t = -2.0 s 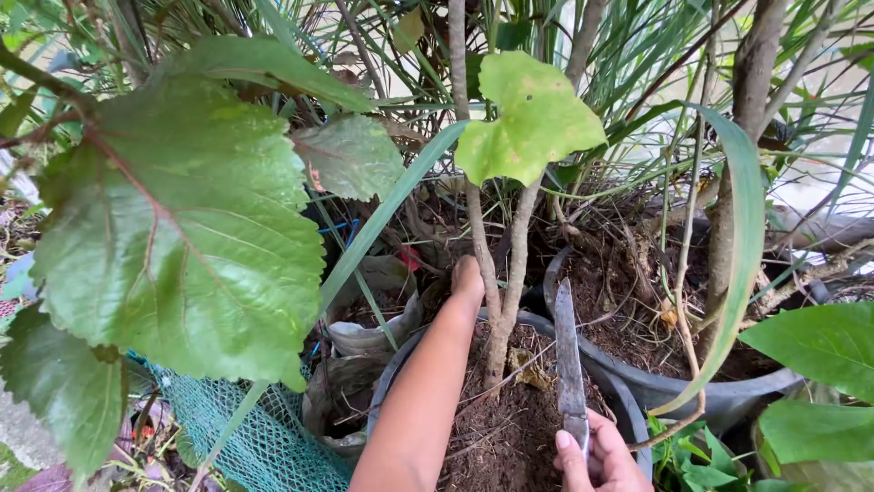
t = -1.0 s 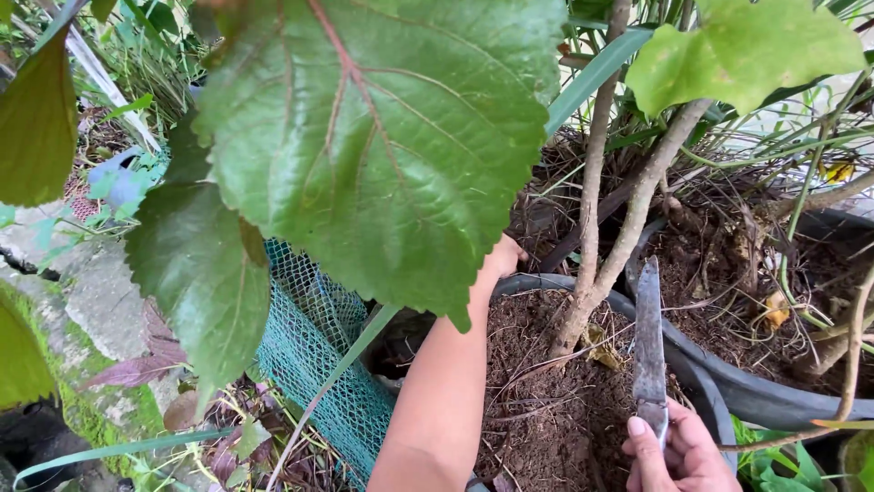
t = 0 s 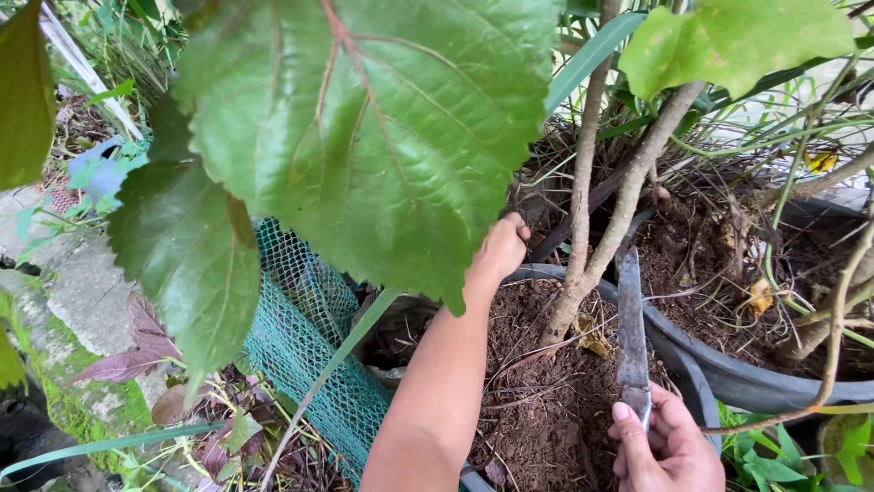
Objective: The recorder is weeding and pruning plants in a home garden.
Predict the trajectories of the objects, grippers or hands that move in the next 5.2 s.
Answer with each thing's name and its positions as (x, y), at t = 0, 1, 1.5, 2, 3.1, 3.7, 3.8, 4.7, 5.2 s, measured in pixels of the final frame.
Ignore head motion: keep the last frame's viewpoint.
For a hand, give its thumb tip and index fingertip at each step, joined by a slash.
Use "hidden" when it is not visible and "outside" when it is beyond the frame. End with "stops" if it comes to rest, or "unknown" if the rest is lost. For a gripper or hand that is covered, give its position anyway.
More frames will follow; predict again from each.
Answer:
metal knife with dark handle: (632, 348) (612, 347) (616, 351) (621, 357) (640, 279) hidden hidden hidden (638, 205)
left hand: (511, 236)/(520, 229) (547, 195)/(545, 195) (549, 178)/(544, 176) (537, 183)/(544, 206) (545, 207)/(545, 218) (546, 207)/(543, 216) (547, 206)/(543, 214) (555, 210)/(560, 225) (595, 234)/(588, 240)
right hand: (618, 410)/(631, 387) (600, 409)/(621, 387) (604, 417)/(622, 394) (607, 419)/(627, 392) (647, 302)/(646, 271) (615, 186)/(619, 184) (603, 189)/(611, 188) (631, 205)/(644, 196) (648, 219)/(644, 188)

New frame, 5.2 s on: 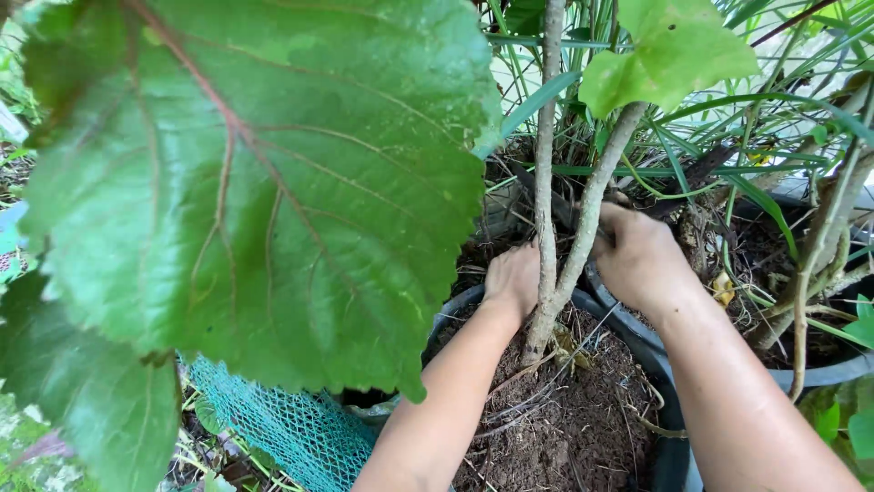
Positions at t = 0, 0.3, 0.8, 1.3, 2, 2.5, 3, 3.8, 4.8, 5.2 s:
metal knife with dark handle: (580, 225) (589, 254) (608, 337) (635, 341) (352, 414) outside outside outside outside (573, 454)
thick bundle of dry brown stalks: (519, 239) (509, 236) (497, 294) (394, 340) (263, 407) (94, 452) (85, 443) (199, 391) hidden hidden
thin dry twig: hidden hidden hidden hidden hidden hidden hidden hidden (415, 419) (447, 396)
left hand: (547, 253)/(542, 259) (513, 271)/(515, 262) (482, 350)/(486, 339) (404, 378)/(368, 371) (130, 354)/(185, 367) outside/(29, 402) (113, 402)/(121, 415) (216, 381)/(192, 367) (388, 410)/(391, 391) (417, 391)/(421, 389)
right hand: (591, 239)/(585, 209) (601, 289)/(610, 254) (602, 396)/(586, 384) (607, 420)/(597, 423) (393, 458)/(388, 411) outside outside outside outside outside/(625, 475)

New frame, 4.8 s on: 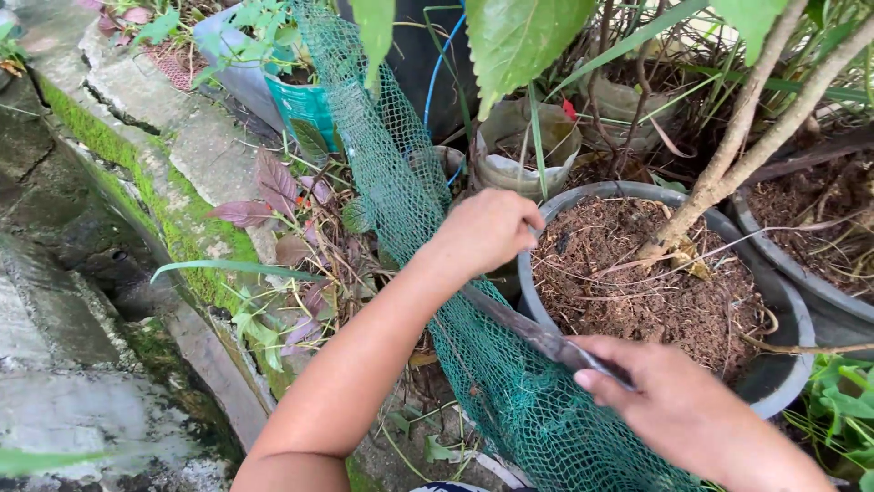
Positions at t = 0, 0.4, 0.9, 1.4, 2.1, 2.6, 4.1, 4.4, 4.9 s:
metal knife with dark handle: (535, 335) (677, 331) (660, 264) (487, 295) (391, 328) (416, 337) (591, 272) (637, 272) (743, 260)
thin dry twig: (553, 253) (568, 259) (528, 250) (408, 195) (309, 243) (311, 247) hidden hidden hidden
left hand: (532, 239)/(536, 227) (542, 248)/(544, 249) (508, 249)/(517, 241) (399, 154)/(405, 165) (252, 193)/(258, 196) (282, 209)/(276, 209) (531, 199)/(526, 196) (563, 210)/(558, 210) (591, 243)/(586, 241)
right hand: (574, 374)/(562, 347) (745, 381)/(725, 359) (700, 318)/(686, 304) (511, 343)/(504, 323) (423, 371)/(420, 351) (426, 367)/(425, 347) (616, 325)/(613, 303) (677, 341)/(670, 336) (729, 323)/(713, 321)

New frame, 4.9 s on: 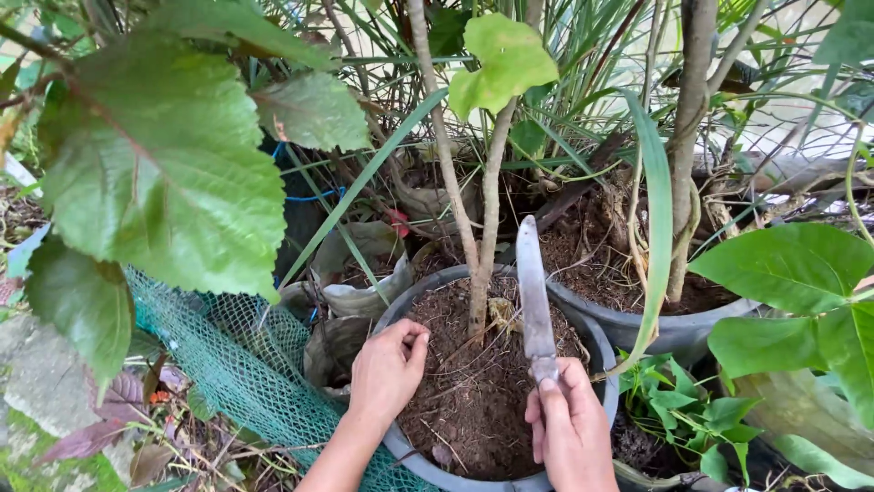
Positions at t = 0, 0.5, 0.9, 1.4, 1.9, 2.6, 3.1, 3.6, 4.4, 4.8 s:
metal knife with dark handle: (537, 314) (512, 307) (513, 280) (522, 286) (516, 267) (515, 288) (514, 283) (554, 285) (594, 257) (584, 254)
left hand: (423, 338)/(421, 335) (424, 339)/(425, 339) (418, 356)/(416, 356) (417, 351)/(414, 351) (430, 344)/(429, 344) (431, 354)/(428, 354) (420, 332)/(421, 330) (541, 309)/(544, 305) (533, 216)/(529, 204) (533, 201)/(523, 188)
right hand: (544, 376)/(534, 377) (523, 329)/(522, 334) (531, 299)/(540, 296) (540, 314)/(553, 321) (527, 297)/(540, 292) (518, 306)/(533, 302) (526, 301)/(531, 290) (574, 321)/(579, 281) (615, 333)/(620, 273) (648, 377)/(654, 332)

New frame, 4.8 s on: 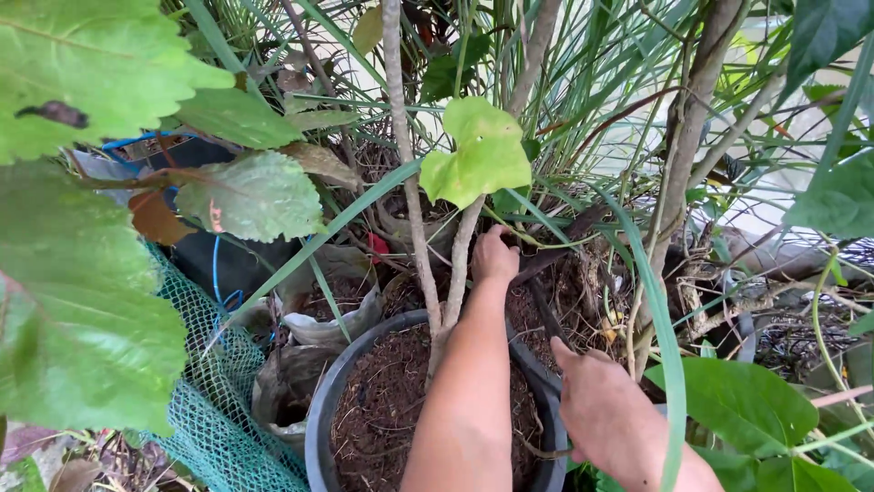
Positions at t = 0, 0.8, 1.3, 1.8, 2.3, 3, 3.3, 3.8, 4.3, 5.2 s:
few thin curved dry stems: hidden hidden hidden hidden hidden hidden hidden hidden (529, 272) (476, 369)
left hand: (513, 244)/(506, 229) (483, 229)/(486, 233) (529, 240)/(524, 234) (496, 240)/(494, 241) (472, 275)/(468, 270) (498, 239)/(490, 228) (514, 241)/(506, 236) (499, 242)/(499, 245) (506, 290)/(507, 289) (433, 415)/(440, 410)
right hand: (593, 462)/(607, 413) (587, 450)/(581, 395) (576, 415)/(576, 388) (574, 399)/(565, 361) (588, 416)/(574, 359) (574, 404)/(560, 354) (567, 389)/(558, 343) (576, 392)/(558, 345) (573, 399)/(566, 346) (594, 406)/(573, 347)

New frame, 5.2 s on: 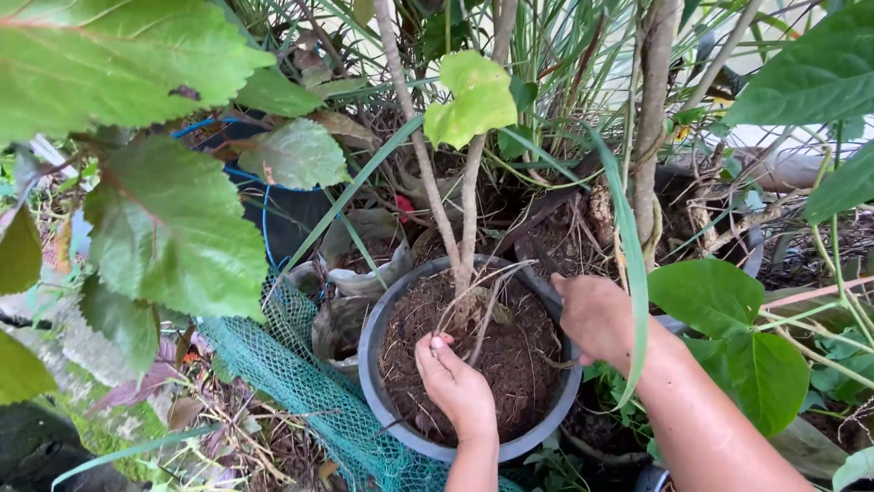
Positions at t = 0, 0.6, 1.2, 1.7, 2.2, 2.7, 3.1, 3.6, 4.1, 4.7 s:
metal knife with dark handle: (544, 260) (530, 279) (528, 273) (537, 274) (534, 264) (536, 261) (536, 262) (523, 267) (506, 279) (530, 311)
few thin curved dry stems: (475, 303) (441, 318) (336, 360) hidden hidden hidden hidden hidden hidden hidden
handful of dry twigs and leaf scraps: hidden hidden hidden hidden (489, 297) (487, 284) (508, 298) (471, 352) (496, 353) (471, 300)
left hand: (440, 343)/(447, 340) (424, 331)/(440, 336) (303, 357)/(312, 357) (524, 275)/(497, 266) (526, 265)/(480, 274) (508, 267)/(501, 258) (523, 300)/(512, 306) (489, 396)/(473, 387) (532, 407)/(502, 405) (492, 266)/(485, 257)
right hand: (577, 322)/(560, 277) (552, 322)/(543, 289) (570, 349)/(549, 297) (563, 318)/(548, 290) (558, 316)/(543, 282) (560, 312)/(542, 274) (563, 307)/(541, 274) (546, 303)/(532, 278) (532, 301)/(513, 268) (586, 364)/(558, 335)

